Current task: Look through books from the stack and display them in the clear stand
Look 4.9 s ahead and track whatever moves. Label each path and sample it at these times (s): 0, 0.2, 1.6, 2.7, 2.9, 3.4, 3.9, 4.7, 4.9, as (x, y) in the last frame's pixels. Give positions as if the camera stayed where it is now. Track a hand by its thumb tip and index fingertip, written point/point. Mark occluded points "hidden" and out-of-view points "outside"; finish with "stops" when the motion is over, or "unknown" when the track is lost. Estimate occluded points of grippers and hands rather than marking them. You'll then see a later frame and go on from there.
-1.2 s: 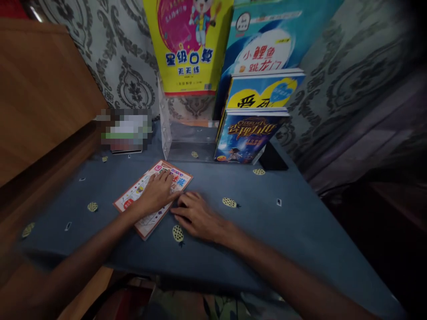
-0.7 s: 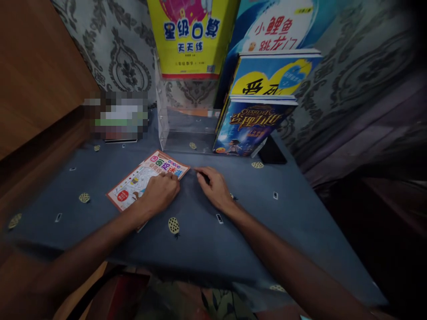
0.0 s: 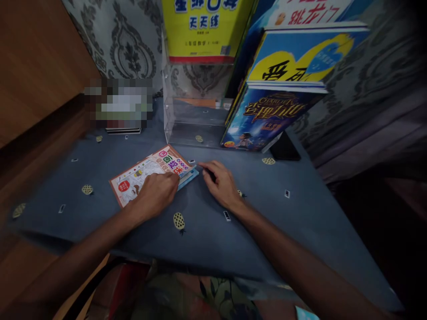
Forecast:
orange-bordered hidden-picture book: (153, 182) (154, 182) (158, 179) (163, 176) (163, 175) (163, 176) (163, 175) (164, 177) (163, 179)
left hand: (175, 181)/(174, 186) (178, 186)/(177, 187) (144, 220)/(162, 206) (163, 211)/(170, 204) (162, 209)/(171, 203) (165, 209)/(170, 203) (147, 203)/(155, 194) (151, 156)/(153, 152) (153, 154)/(158, 149)
right hand: (204, 171)/(194, 165) (200, 174)/(191, 169) (191, 157)/(187, 157) (195, 223)/(178, 223) (197, 223)/(181, 225) (199, 217)/(183, 218) (182, 222)/(170, 213) (180, 171)/(182, 158) (185, 167)/(187, 155)

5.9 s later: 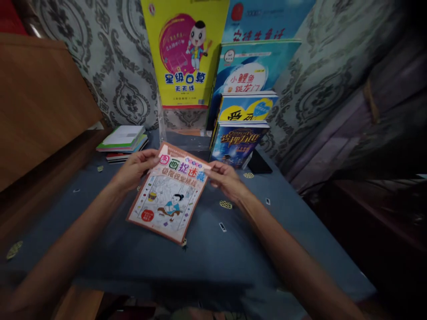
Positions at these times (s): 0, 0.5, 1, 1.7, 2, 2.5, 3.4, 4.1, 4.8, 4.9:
orange-bordered hidden-picture book: (171, 192) (182, 212) (181, 206) (171, 197) (179, 205) (183, 200) (182, 198) (183, 199) (179, 201) (179, 201)
left hand: (164, 160)/(164, 159) (150, 223)/(162, 224) (162, 215)/(168, 208) (159, 202)/(157, 206) (180, 213)/(177, 201) (209, 221)/(204, 205) (213, 214)/(211, 210) (213, 213)/(208, 213) (210, 219)/(208, 210) (206, 221)/(204, 210)
right hand: (202, 169)/(204, 169) (211, 244)/(205, 252) (197, 241)/(196, 250) (183, 229)/(183, 236) (153, 251)/(153, 253) (213, 188)/(204, 188) (225, 205)/(213, 199) (225, 205)/(214, 202) (218, 214)/(212, 213) (219, 211)/(212, 210)

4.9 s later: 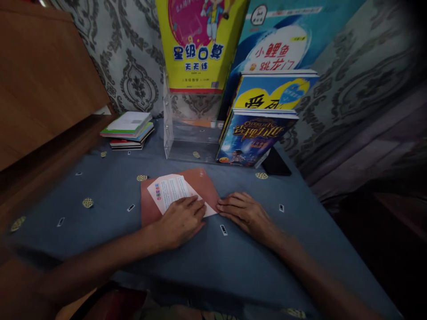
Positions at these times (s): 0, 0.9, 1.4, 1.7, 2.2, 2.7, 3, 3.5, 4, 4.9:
orange-bordered hidden-picture book: (177, 196) (173, 200) (171, 202) (171, 200) (174, 199) (173, 202) (182, 210) (183, 210) (182, 207) (159, 199)
left hand: (205, 221)/(204, 208) (163, 243)/(170, 231) (160, 239)/(169, 232) (159, 239)/(168, 235) (151, 213)/(156, 204) (165, 180)/(171, 175) (169, 184)/(171, 179) (168, 186)/(171, 184) (168, 186)/(170, 182) (180, 186)/(179, 180)
right hand: (220, 212)/(213, 210) (201, 205)/(192, 202) (181, 236)/(170, 233) (180, 238)/(170, 236) (178, 247)/(168, 242) (177, 240)/(170, 235) (191, 209)/(186, 207) (179, 182)/(166, 172) (205, 179)/(197, 170) (209, 190)/(198, 181)

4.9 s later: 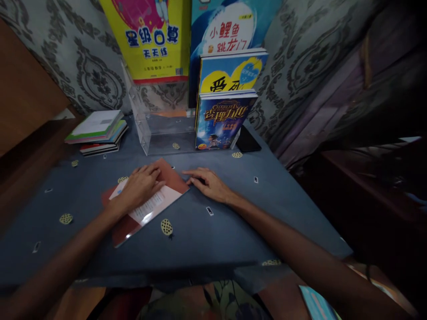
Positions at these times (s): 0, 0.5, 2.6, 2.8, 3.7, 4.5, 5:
orange-bordered hidden-picture book: (145, 198) (144, 193) (153, 186) stops
left hand: (163, 181)/(163, 175) (178, 193)/(173, 195) (144, 181)/(143, 172) (144, 181)/(143, 174) (167, 224)/(174, 207) (165, 216)/(174, 210) (142, 203)/(150, 196)

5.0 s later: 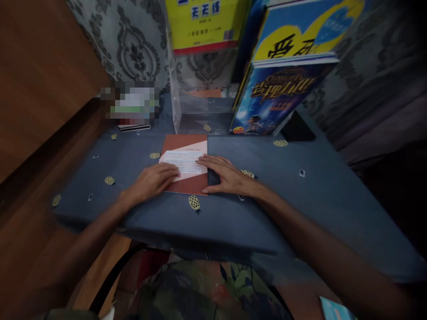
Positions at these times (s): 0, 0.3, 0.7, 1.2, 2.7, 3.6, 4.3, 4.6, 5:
orange-bordered hidden-picture book: (183, 164) (182, 164) (181, 165) (179, 167) (178, 167) (184, 172) (178, 180) (174, 186) (187, 142)
left hand: (175, 177)/(181, 172) (162, 151)/(169, 145) (162, 159)/(169, 153) (153, 188)/(162, 178) (156, 188)/(161, 186) (165, 174)/(169, 161) unknown
right hand: (201, 192)/(194, 161) (201, 192)/(194, 165) (201, 192)/(193, 166) (201, 194)/(192, 167) (156, 225)/(147, 207) (202, 170)/(196, 156) unknown

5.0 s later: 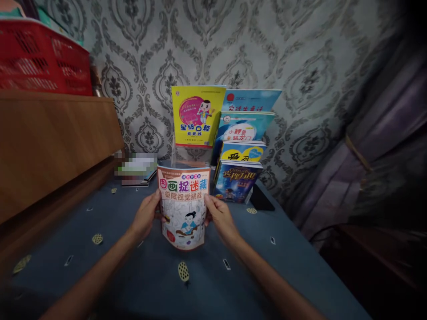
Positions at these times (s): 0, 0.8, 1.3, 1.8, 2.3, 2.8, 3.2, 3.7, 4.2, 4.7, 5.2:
orange-bordered hidden-picture book: (183, 207) (187, 209) (189, 208) (202, 133) (201, 123) (195, 132) (196, 137) stops
left hand: (163, 189)/(170, 198) (163, 205)/(168, 205) (169, 203)/(173, 201) (175, 131)/(180, 125) (176, 122)/(183, 117) (177, 130)/(179, 130) (176, 131)/(176, 134) (175, 130)/(176, 132) (175, 130)/(177, 136) (174, 131)/(176, 137) (168, 135)/(173, 139)
right hand: (204, 194)/(201, 208) (206, 205)/(200, 204) (209, 201)/(207, 205) (222, 130)/(221, 129) (220, 122)/(219, 120) (212, 128)/(212, 115) (209, 145)/(202, 130) (203, 150)/(197, 138) (209, 154)/(202, 144) (210, 176)/(200, 171) (208, 180)/(200, 177)

